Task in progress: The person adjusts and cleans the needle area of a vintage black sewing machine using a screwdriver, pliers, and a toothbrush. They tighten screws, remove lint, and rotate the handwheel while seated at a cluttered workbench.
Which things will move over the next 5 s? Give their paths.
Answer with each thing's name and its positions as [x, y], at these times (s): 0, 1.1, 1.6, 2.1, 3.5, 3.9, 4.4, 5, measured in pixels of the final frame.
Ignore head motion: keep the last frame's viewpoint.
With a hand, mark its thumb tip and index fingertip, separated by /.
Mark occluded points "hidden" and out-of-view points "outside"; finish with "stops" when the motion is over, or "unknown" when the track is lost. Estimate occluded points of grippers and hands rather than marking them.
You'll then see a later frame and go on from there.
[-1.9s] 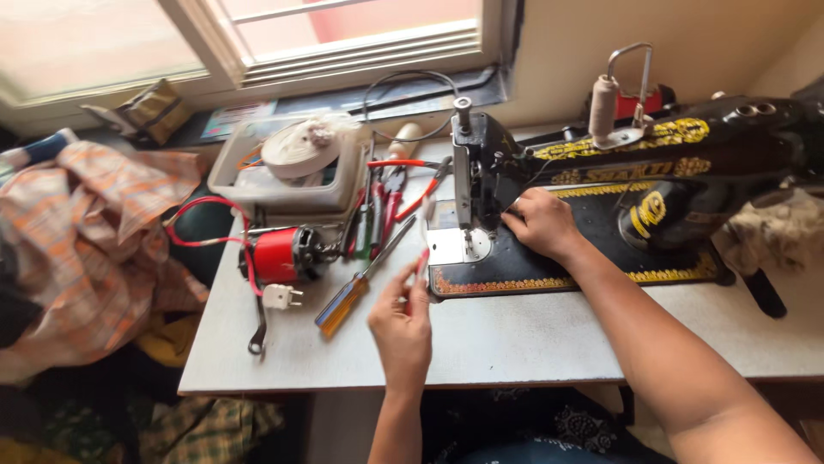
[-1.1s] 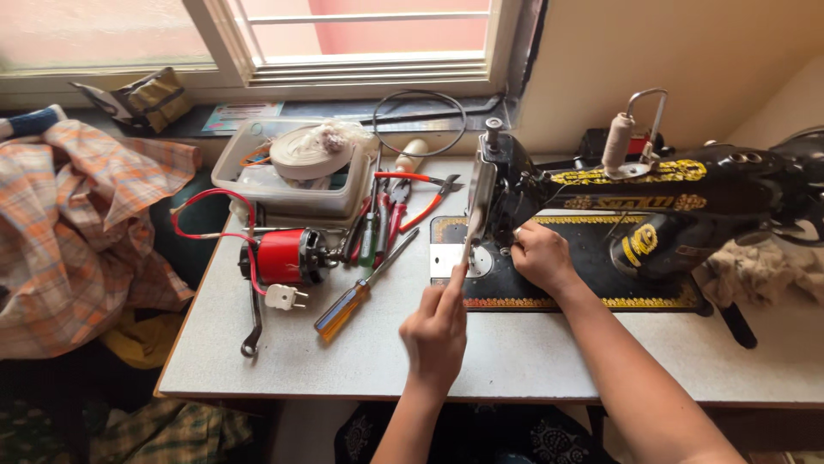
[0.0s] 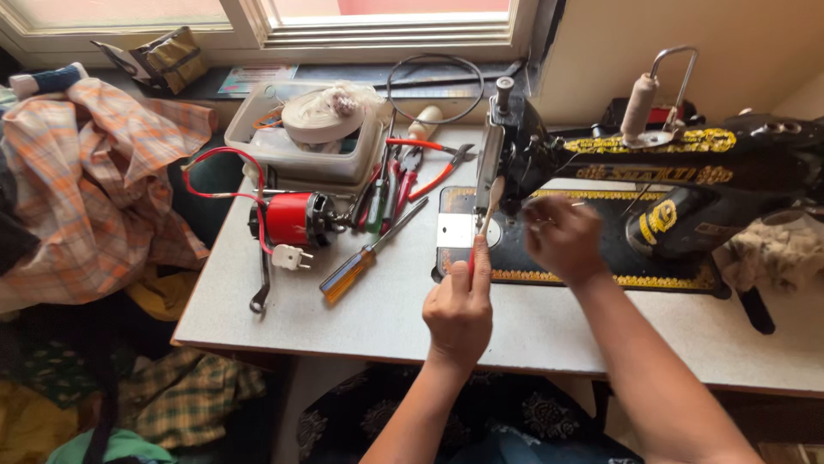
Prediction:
red and white toothbrush: [480, 237] [479, 175] [471, 194] [469, 200] [457, 196] [472, 125] [499, 114] [501, 134]
left hand: [472, 261]/[477, 226] [483, 214]/[475, 180] [473, 227]/[472, 194] [470, 217]/[470, 190] [458, 234]/[458, 193] [461, 153]/[469, 119] [481, 139]/[509, 107] [479, 179]/[489, 151]
right hand: [529, 208]/[530, 217] [642, 152]/[624, 152] [625, 152]/[628, 146] [578, 151]/[576, 129] [563, 124]/[551, 115] [531, 85]/[511, 87] [564, 62]/[547, 60] [544, 65]/[513, 76]

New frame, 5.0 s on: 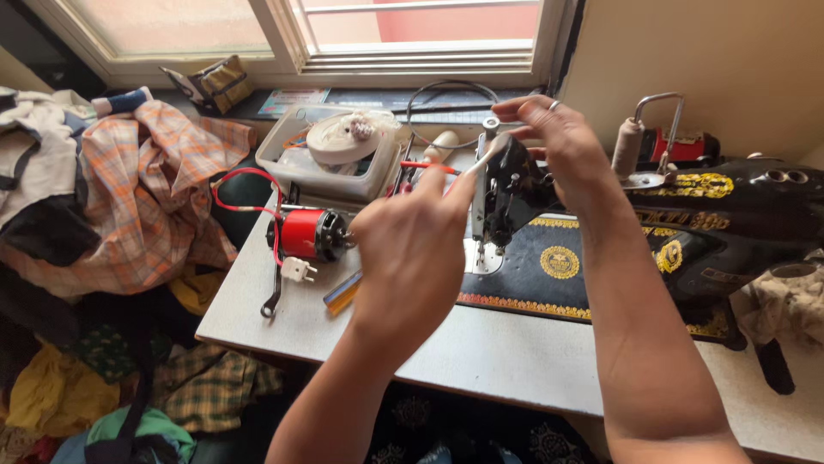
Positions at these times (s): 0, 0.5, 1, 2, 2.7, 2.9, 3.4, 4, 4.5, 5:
red and white toothbrush: [469, 175] [419, 185] [454, 193] [469, 201] [454, 194] [458, 232] [452, 202] [450, 206] [437, 227] [448, 238]
left hand: [445, 215]/[458, 190] [408, 218]/[411, 190] [438, 220]/[452, 196] [452, 246]/[455, 240] [447, 233]/[445, 190] [452, 257]/[454, 229] [440, 220]/[447, 197] [432, 228]/[444, 200] [420, 264]/[434, 232] [439, 270]/[441, 236]
right hand: [528, 108]/[502, 117] [494, 126]/[486, 118] [539, 96]/[517, 100] [553, 89]/[523, 116] [541, 90]/[525, 113] [539, 92]/[525, 116] [516, 108]/[515, 125] stops

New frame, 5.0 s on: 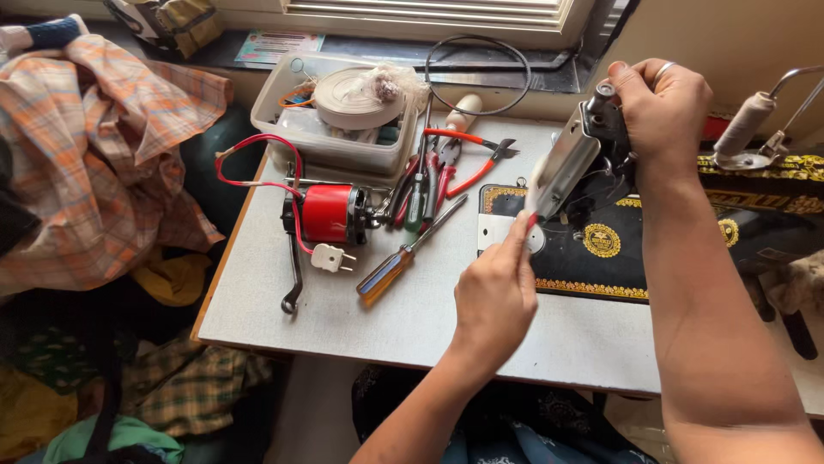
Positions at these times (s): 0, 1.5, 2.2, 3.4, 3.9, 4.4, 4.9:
red and white toothbrush: [530, 219] [512, 210] [540, 195] [580, 260] [576, 259] [572, 277] [574, 320]
left hand: [521, 257]/[519, 217] [473, 221]/[517, 204] [513, 227]/[536, 201] [557, 304]/[574, 260] [550, 303]/[571, 261] [586, 294]/[574, 259] [568, 344]/[578, 291]
right hand: [618, 62]/[611, 85] [644, 61]/[630, 90] [649, 66]/[637, 93] stops

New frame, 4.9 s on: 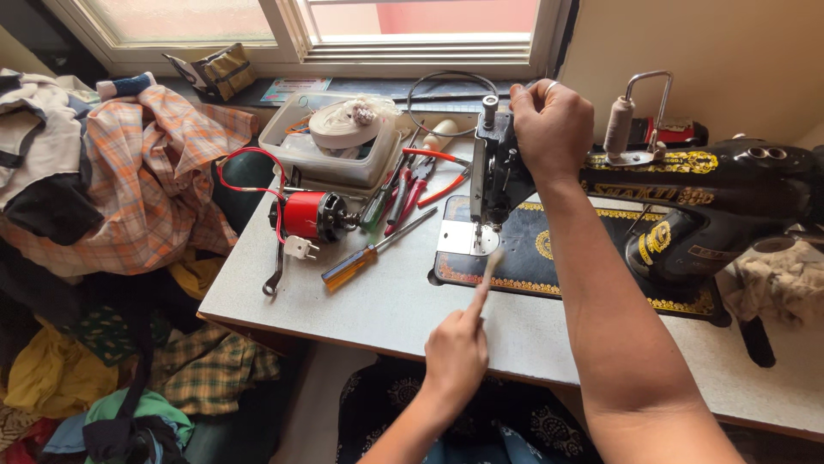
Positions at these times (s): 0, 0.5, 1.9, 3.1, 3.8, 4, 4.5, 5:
red and white toothbrush: [480, 296] [494, 251] [640, 249] [627, 222] [564, 238] [503, 240] [508, 270] [370, 298]
left hand: [476, 319]/[483, 271] [496, 244]/[509, 237] [627, 267]/[640, 243] [612, 238]/[623, 218] [560, 259]/[560, 248] [509, 248]/[503, 243] [496, 297]/[503, 263] [373, 318]/[372, 291]
right hand: [516, 82]/[518, 101] [517, 81]/[520, 98] outside outside outside outside outside [388, 363]/[385, 341]

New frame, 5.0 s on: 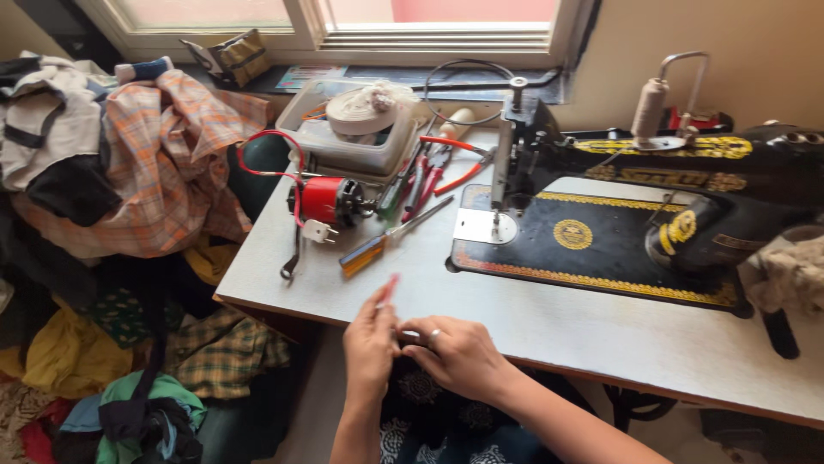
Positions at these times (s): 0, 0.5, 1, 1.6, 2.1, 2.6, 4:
red and white toothbrush: [389, 286] [420, 255] [623, 228] [606, 224] [606, 229] [610, 225] [621, 237]
left hand: [392, 306]/[391, 280] [427, 288]/[419, 249] [445, 224]/[454, 217] [555, 193]/[504, 191] [368, 186]/[378, 197] [360, 216]/[364, 198] [470, 114]/[475, 91]
right hand: [407, 349]/[405, 327] [415, 254]/[409, 260] [616, 245]/[620, 243] [602, 235]/[611, 237] [624, 250]/[620, 253] [610, 240]/[612, 239] [535, 209]/[547, 211]

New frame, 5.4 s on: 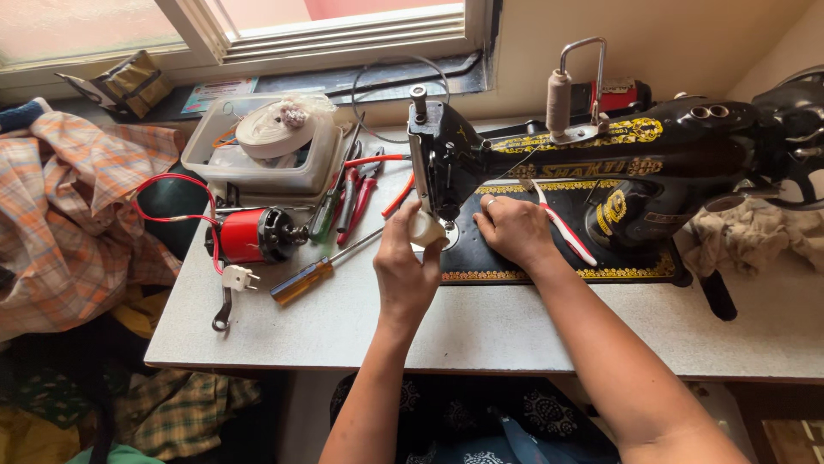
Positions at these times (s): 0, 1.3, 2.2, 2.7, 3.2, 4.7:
small white oil bottle: [424, 228] [431, 234] [440, 247] [509, 250] [487, 207] hidden
left hand: [442, 238]/[415, 202] [446, 231]/[428, 211] [447, 248]/[432, 226] [401, 281]/[416, 251] [383, 227]/[389, 214] [360, 227]/[366, 216]
right hand: [475, 215]/[487, 213] [477, 217]/[489, 215] [465, 239]/[466, 234] [489, 228]/[486, 223] [481, 208]/[489, 207] unknown

